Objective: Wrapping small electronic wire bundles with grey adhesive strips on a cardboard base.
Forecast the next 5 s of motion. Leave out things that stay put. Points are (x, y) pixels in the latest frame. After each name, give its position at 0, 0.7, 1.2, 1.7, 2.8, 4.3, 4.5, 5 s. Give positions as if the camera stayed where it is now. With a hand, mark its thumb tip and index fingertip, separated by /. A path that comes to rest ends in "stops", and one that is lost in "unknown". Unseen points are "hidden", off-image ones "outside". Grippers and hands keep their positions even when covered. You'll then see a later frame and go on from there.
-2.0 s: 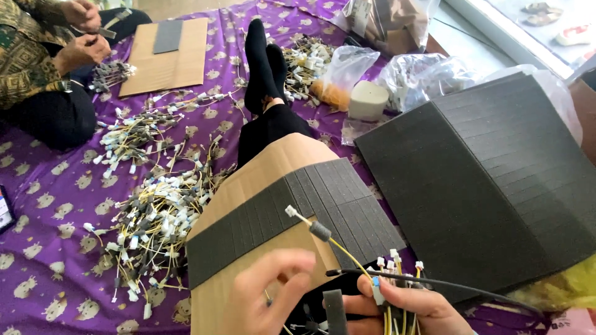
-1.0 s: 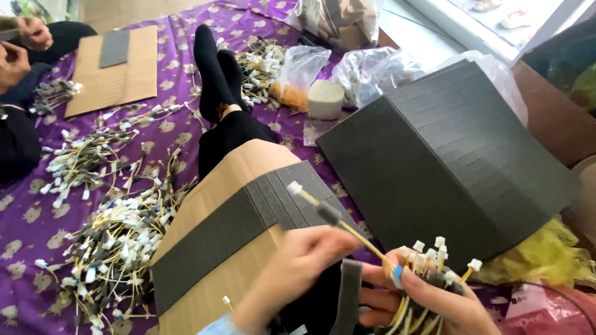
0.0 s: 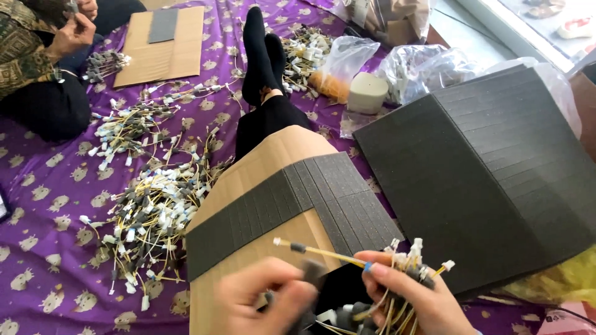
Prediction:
bunch of yellow wires with white connectors: (402, 288) (410, 299) (409, 306) (404, 295) (409, 307) (409, 307) (410, 306) (405, 301)
grey foam adhesive strip: (305, 290) (342, 295) (346, 287) (336, 296) (350, 293) (351, 314) (352, 312) (355, 307)
yellow wire with white connectors: (328, 253) (314, 262) (314, 255) (309, 252) hidden (323, 324) (322, 320) (318, 312)
left hand: (302, 291)/(302, 288) (349, 296)/(346, 301) (346, 293)/(341, 302) (341, 310)/(335, 300) (340, 310)/(341, 295) outside/(354, 304) (337, 320)/(347, 303) (347, 317)/(350, 293)
right hand: (380, 270)/(359, 259) (373, 295)/(372, 284) (363, 303)/(368, 293) (372, 308)/(370, 293) (365, 323)/(367, 306) (374, 326)/(373, 309) (371, 320)/(374, 307) (369, 306)/(365, 293)

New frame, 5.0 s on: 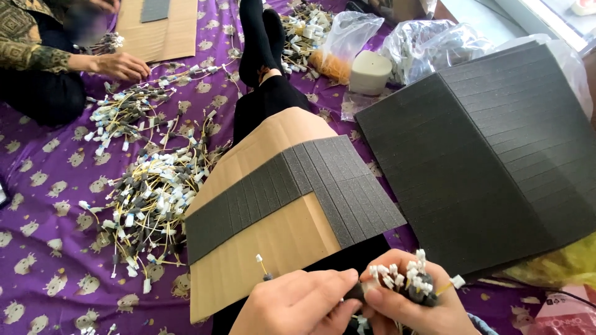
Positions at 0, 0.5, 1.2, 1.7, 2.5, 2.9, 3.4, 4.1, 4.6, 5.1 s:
bunch of yellow wires with white connectors: (408, 287) (413, 281) (463, 274) (405, 302) (477, 276) (405, 251) (408, 252) (410, 249) (425, 254) (456, 271)
grey foam adhesive strip: (356, 292) (358, 279) hidden hidden hidden hidden hidden hidden hidden hidden
grey foam adhesive strip: hidden hidden hidden hidden hidden (327, 199) (327, 199) (324, 210) (274, 203) (340, 281)
yellow wire with white connectors: hidden hidden hidden hidden (389, 274) (356, 211) (362, 206) (370, 201) (380, 217) (397, 241)
left hand: (348, 302)/(350, 279) (262, 307)/(264, 290) (337, 306)/(339, 299) (337, 307)/(332, 304) (320, 265)/(323, 255) (337, 233)/(337, 220) (338, 231)/(335, 225) (332, 238)/(335, 228) (256, 212)/(258, 200) (333, 293)/(346, 255)
right hand: (371, 292)/(367, 278) (380, 279)/(373, 272) (428, 276)/(437, 235) (389, 311)/(389, 310) (462, 266)/(440, 252) (399, 205)/(385, 201) (403, 203)/(389, 198) (412, 203)/(397, 198) (439, 226)/(437, 235) (475, 302)/(465, 296)

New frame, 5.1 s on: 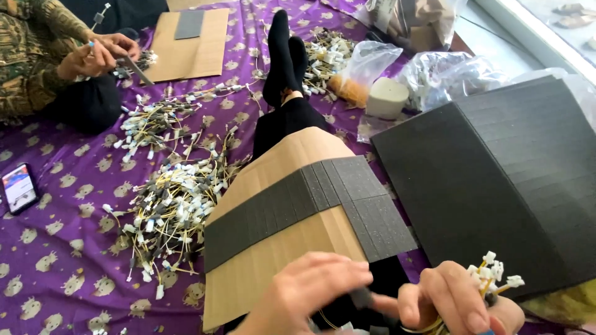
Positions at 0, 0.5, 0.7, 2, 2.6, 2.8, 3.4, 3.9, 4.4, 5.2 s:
bunch of yellow wires with white connectors: (475, 296) (463, 289) (433, 288) (413, 320) (419, 315) (404, 326) (399, 298) (395, 288) (387, 287) (374, 251)
grey foam adhesive strip: (359, 298) (326, 288) (298, 284) (362, 282) (355, 264) (346, 257) (339, 251) (348, 259) (332, 243) (310, 212)
yellow wire with white connectors: (413, 262) (440, 301) (352, 270) (322, 263) (321, 252) (304, 264) (300, 281) hidden hidden hidden
left hand: (353, 309)/(365, 272) (313, 280)/(316, 283) (290, 302)/(285, 284) (362, 292)/(348, 238) (330, 285)/(325, 227) (353, 291)/(330, 286) (342, 274)/(345, 270) (349, 282)/(355, 261) (338, 275)/(341, 270) (316, 233)/(323, 234)
right hand: (494, 329)/(485, 323) (456, 302)/(432, 281) (403, 279)/(398, 262) (372, 328)/(371, 313) (371, 315)/(377, 302) outside/(359, 319) (365, 299)/(361, 280) (364, 274)/(360, 263) (359, 281)/(356, 263) (337, 241)/(329, 228)

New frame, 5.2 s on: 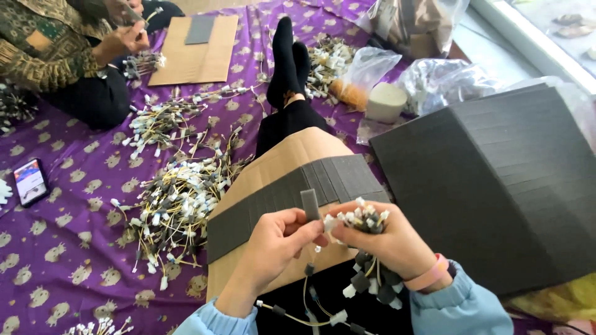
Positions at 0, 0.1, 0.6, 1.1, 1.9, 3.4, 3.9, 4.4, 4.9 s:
bunch of yellow wires with white connectors: (371, 244) (369, 251) (370, 261) (374, 258) (371, 268) (378, 257) (377, 250) (376, 251) (383, 250)
grey foam adhesive strip: (311, 207) (314, 213) (315, 227) (324, 230) (323, 244) hidden (345, 208) (358, 220) hidden
left hand: (316, 226)/(323, 228) (321, 233)/(329, 233) (319, 232)/(330, 234) (332, 251)/(339, 238) (332, 260)/(338, 248) (341, 255)/(341, 233) (318, 254)/(323, 247) (343, 269)/(345, 265) (306, 265)/(308, 256)
right hand: (336, 233)/(329, 222) (337, 242)/(330, 232) (342, 252)/(338, 235) (346, 246)/(343, 231) (345, 261)/(340, 242) (352, 239)/(348, 227) (366, 226)/(356, 195) (364, 230)/(352, 213) (361, 232)/(355, 226)

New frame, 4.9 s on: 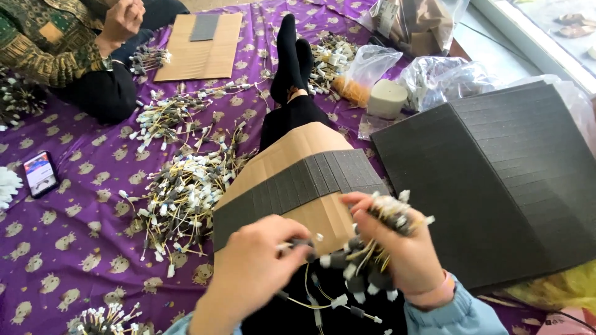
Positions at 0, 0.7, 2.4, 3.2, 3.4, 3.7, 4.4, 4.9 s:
bunch of yellow wires with white connectors: (380, 237) (409, 225) (511, 255) (377, 267) (388, 255) (439, 234) (416, 227) (407, 245)
grey foam adhesive strip: hidden hidden hidden hidden hidden (348, 202) (313, 187) (364, 243)
yellow wire with white connectors: hidden hidden (302, 269) (311, 222) (334, 224) (390, 186) (377, 194) (367, 205)
left hand: (306, 251)/(308, 244) (324, 250)/(312, 241) (280, 225)/(274, 225) (308, 201)/(299, 200) (332, 209)/(325, 207) (366, 247)/(364, 216) (287, 188)/(291, 187) (357, 257)/(359, 245)
right hand: (359, 220)/(353, 215) (382, 200)/(390, 197) (535, 194)/(515, 187) (347, 260)/(331, 245) (365, 241)/(356, 227) (432, 197)/(420, 195) (414, 196)/(406, 194) (414, 203)/(405, 196)

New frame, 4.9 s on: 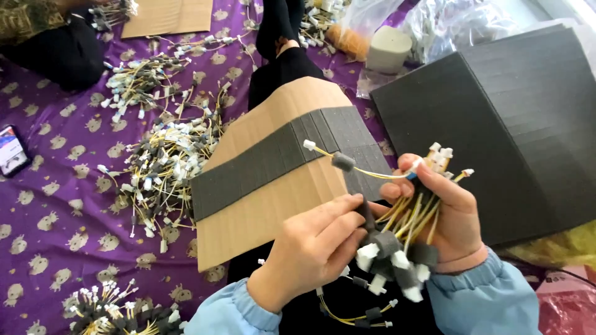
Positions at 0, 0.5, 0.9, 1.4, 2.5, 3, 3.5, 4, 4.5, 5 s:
bunch of yellow wires with white connectors: (414, 216) (391, 221) (384, 236) (382, 234) (378, 242) (389, 230) (372, 240) (379, 233) (388, 234) (390, 234)
grey foam adhesive strip: (366, 216) (281, 180) (321, 215) (312, 209) (344, 206) (342, 186) (326, 196) (347, 204) (338, 205) (346, 217)
yellow wire with white connectors: (369, 173) (346, 166) (310, 200) (324, 189) (313, 181) (312, 182) (311, 222) (321, 210) (324, 224) (327, 237)
left hand: (359, 233)/(361, 219) (265, 176)/(270, 174) (324, 212)/(328, 203) (314, 204)/(319, 194) (347, 218)/(338, 217) (313, 213)/(303, 219) (323, 197)/(317, 163) (343, 222)/(324, 161) (344, 231)/(348, 201) (352, 247)/(358, 213)
right hand: (424, 168)/(413, 161) (403, 176)/(379, 166) (372, 203)/(358, 183) (370, 197)/(372, 200) (368, 207)/(361, 205) (362, 215)/(365, 201) (347, 231)/(345, 214) (365, 210)/(363, 204) (364, 227)/(363, 204) (367, 227)/(366, 209)

